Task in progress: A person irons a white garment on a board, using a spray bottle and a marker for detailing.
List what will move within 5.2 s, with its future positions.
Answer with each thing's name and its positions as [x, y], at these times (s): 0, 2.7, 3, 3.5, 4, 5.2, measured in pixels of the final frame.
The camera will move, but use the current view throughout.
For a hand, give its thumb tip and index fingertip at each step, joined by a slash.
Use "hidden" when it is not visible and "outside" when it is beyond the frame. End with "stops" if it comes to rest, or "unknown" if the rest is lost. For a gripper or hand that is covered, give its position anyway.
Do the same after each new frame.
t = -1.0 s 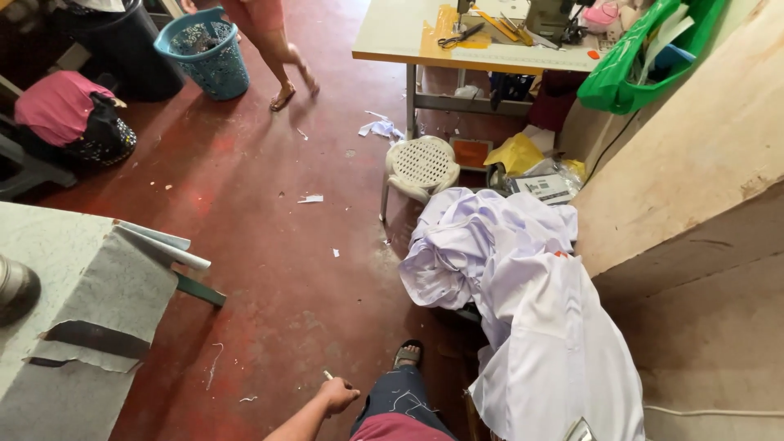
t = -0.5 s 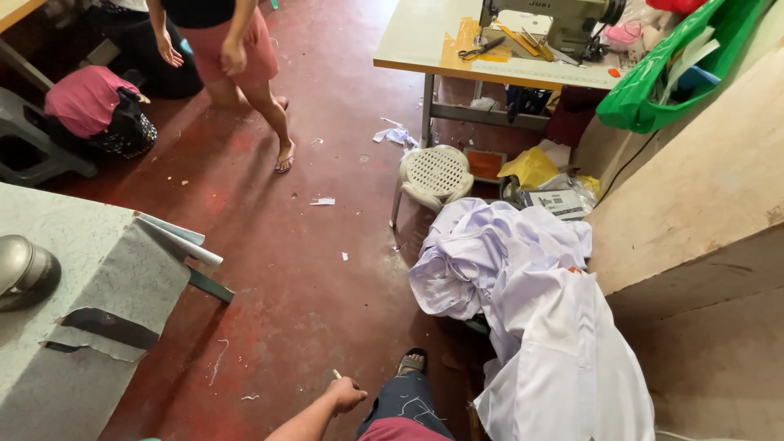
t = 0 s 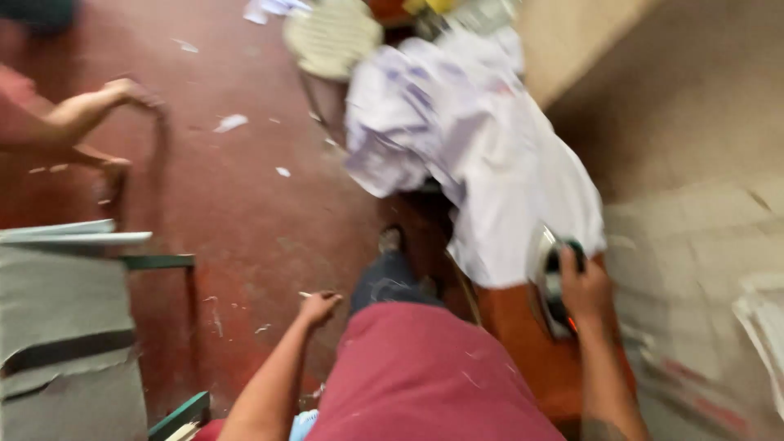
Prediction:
black and teal clothes iron: [557, 284] [578, 368] [581, 389] [580, 356] [555, 257] [526, 170]
white garment: [521, 190] [521, 190] [534, 199] [528, 219] [525, 212] [542, 209]
left hand: [346, 304]/[339, 303] [616, 408]/[631, 399] [544, 309]/[563, 263] [528, 274]/[538, 254] [532, 148]/[519, 146] [511, 125]/[537, 93]
right hand: [571, 262]/[577, 269] [592, 349]/[584, 371] [597, 377]/[588, 388] [592, 342]/[587, 359] [560, 244]/[562, 277] [538, 146]/[542, 179]

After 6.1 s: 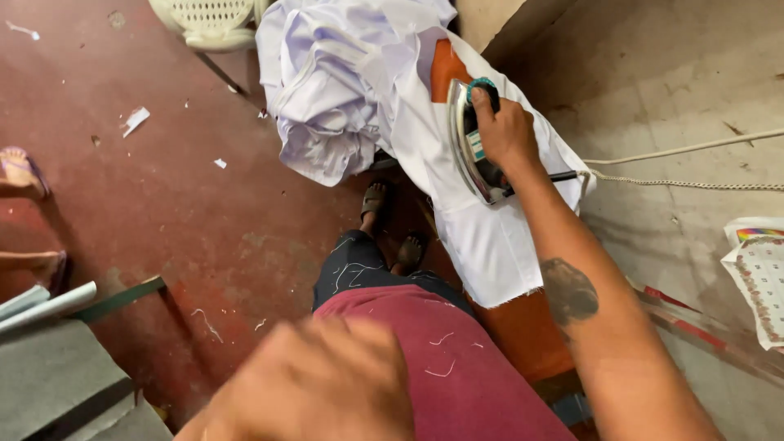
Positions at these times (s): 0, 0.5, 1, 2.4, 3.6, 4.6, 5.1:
black and teal clothes iron: [479, 141] [497, 154] [487, 129] [486, 144] [498, 174] [555, 347] [580, 346]
white cigarette-like stick: hidden hidden hidden hidden [275, 331] [387, 289] hidden
right hand: [478, 90]/[486, 120] [495, 103]/[505, 130] [484, 74]/[491, 119] [488, 97]/[504, 136] [497, 127]/[498, 170] [584, 331]/[562, 348] [618, 341]/[621, 349]

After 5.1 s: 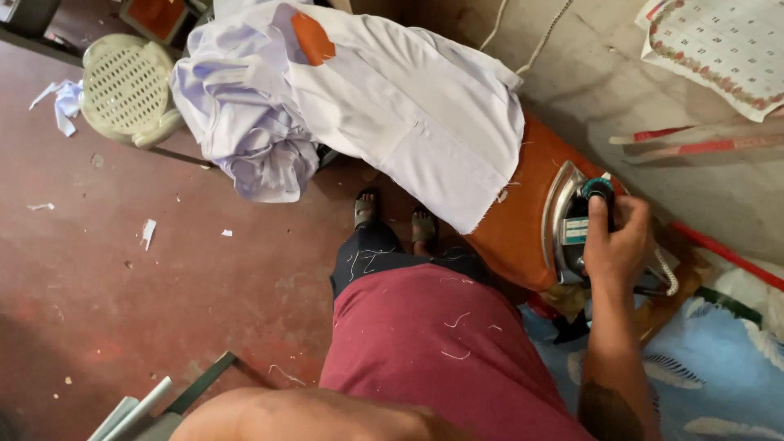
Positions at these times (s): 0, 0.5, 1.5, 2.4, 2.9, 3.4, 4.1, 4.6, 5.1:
black and teal clothes iron: [581, 227] [558, 217] stops
white garment: [410, 116] [412, 114] [417, 102] [346, 60] [327, 89] [344, 108] [302, 98] [169, 12] [213, 72]
right hand: [602, 200]/[616, 207] [477, 199]/[501, 199] [601, 88]/[604, 94] [546, 41]/[549, 53] [477, 189]/[483, 189] [411, 236]/[415, 237] [382, 199]/[385, 195] [364, 117]/[354, 109] [294, 70]/[284, 61]

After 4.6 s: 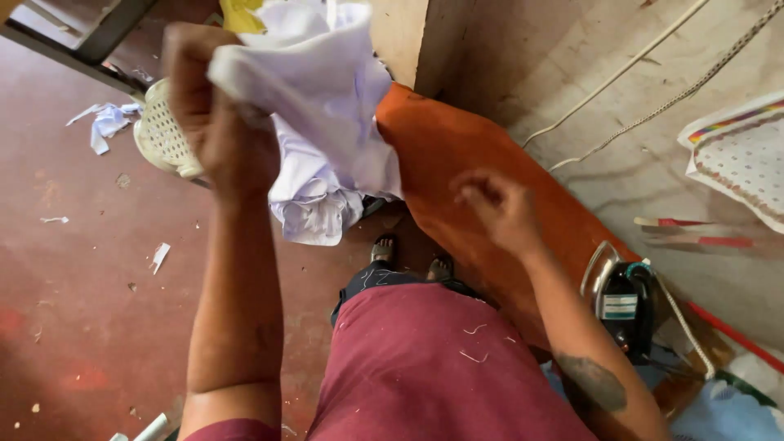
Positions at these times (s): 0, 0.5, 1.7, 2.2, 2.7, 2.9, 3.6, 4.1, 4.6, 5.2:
white garment: [328, 98] [342, 151] [365, 133] [344, 120] [304, 24] [332, 37] [350, 77] [372, 92] [375, 88] [370, 82]
left hand: [252, 67]/[247, 66] [116, 80]/[99, 92] [339, 111]/[337, 112] [319, 57]/[291, 26] outside [327, 83]/[328, 78] [379, 154]/[380, 149] [395, 177]/[397, 176] [397, 183]/[395, 162] [393, 134]/[393, 125]
right hand: [460, 193]/[452, 185] [418, 153]/[412, 145] [394, 121]/[407, 89] [412, 41]/[401, 31] [411, 10]/[390, 1] [419, 51]/[396, 45] [428, 94]/[411, 94] [469, 123]/[451, 119] [452, 140]/[434, 113] [429, 129]/[439, 123]

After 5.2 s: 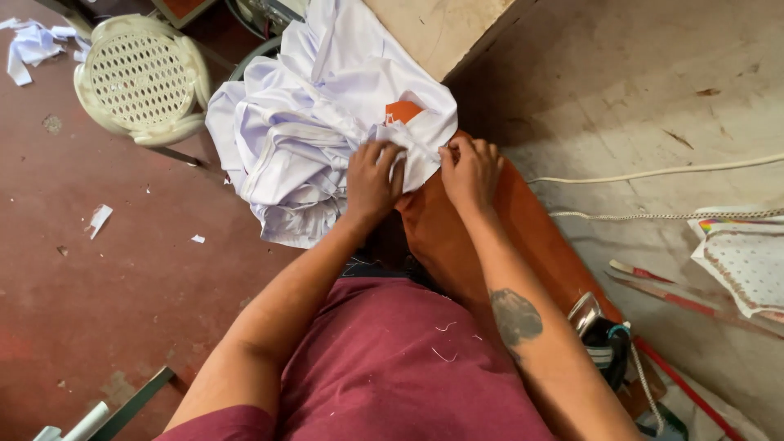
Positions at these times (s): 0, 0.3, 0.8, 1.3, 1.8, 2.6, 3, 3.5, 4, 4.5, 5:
left hand: [406, 158]/[407, 148] [424, 132]/[429, 120] [403, 148]/[392, 110] [406, 201]/[401, 191] [416, 157]/[420, 137] [431, 156]/[429, 153] [429, 154]/[427, 154] [426, 156]/[428, 148] [421, 163]/[430, 149] [419, 172]/[428, 145] [420, 174]/[431, 145]
right hand: [440, 152]/[452, 147] [441, 145]/[449, 147] [459, 165]/[463, 155] [429, 168]/[427, 163] [433, 167]/[435, 160] [442, 162]/[451, 160] [435, 182]/[445, 182] [437, 168]/[438, 168] [429, 182]/[439, 175] [448, 127]/[453, 127] [456, 136]/[468, 138]

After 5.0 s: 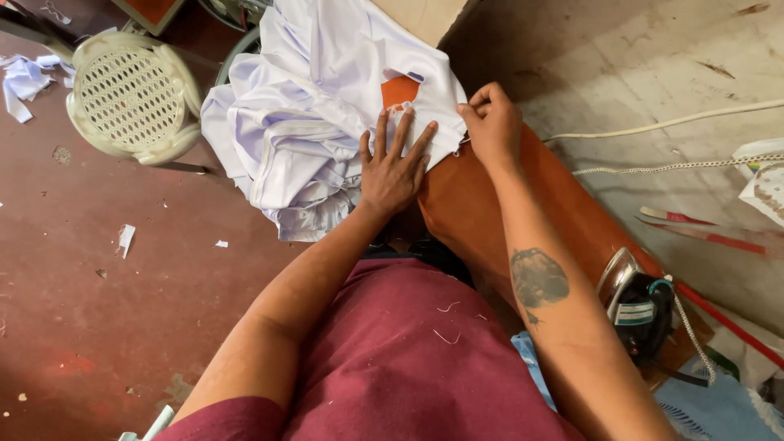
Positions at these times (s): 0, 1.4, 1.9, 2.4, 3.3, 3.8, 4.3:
white garment: [380, 67] [384, 67] [383, 65] [396, 66] [410, 84] [401, 81] [377, 75]
red spray bottle: [618, 384] [618, 384] [618, 384] [618, 384] [590, 373] outside [501, 241]
left hand: [426, 155]/[434, 123] [425, 153]/[438, 134] [419, 160]/[447, 135] [419, 168]/[456, 142] [442, 136]/[426, 126] [460, 142]/[407, 107] [456, 149]/[405, 102]
right hand: [459, 107]/[473, 108] [451, 141]/[462, 140] [470, 151]/[461, 134] [526, 270]/[525, 258] [599, 378]/[600, 377] [757, 438]/[717, 402] [476, 186]/[473, 196]

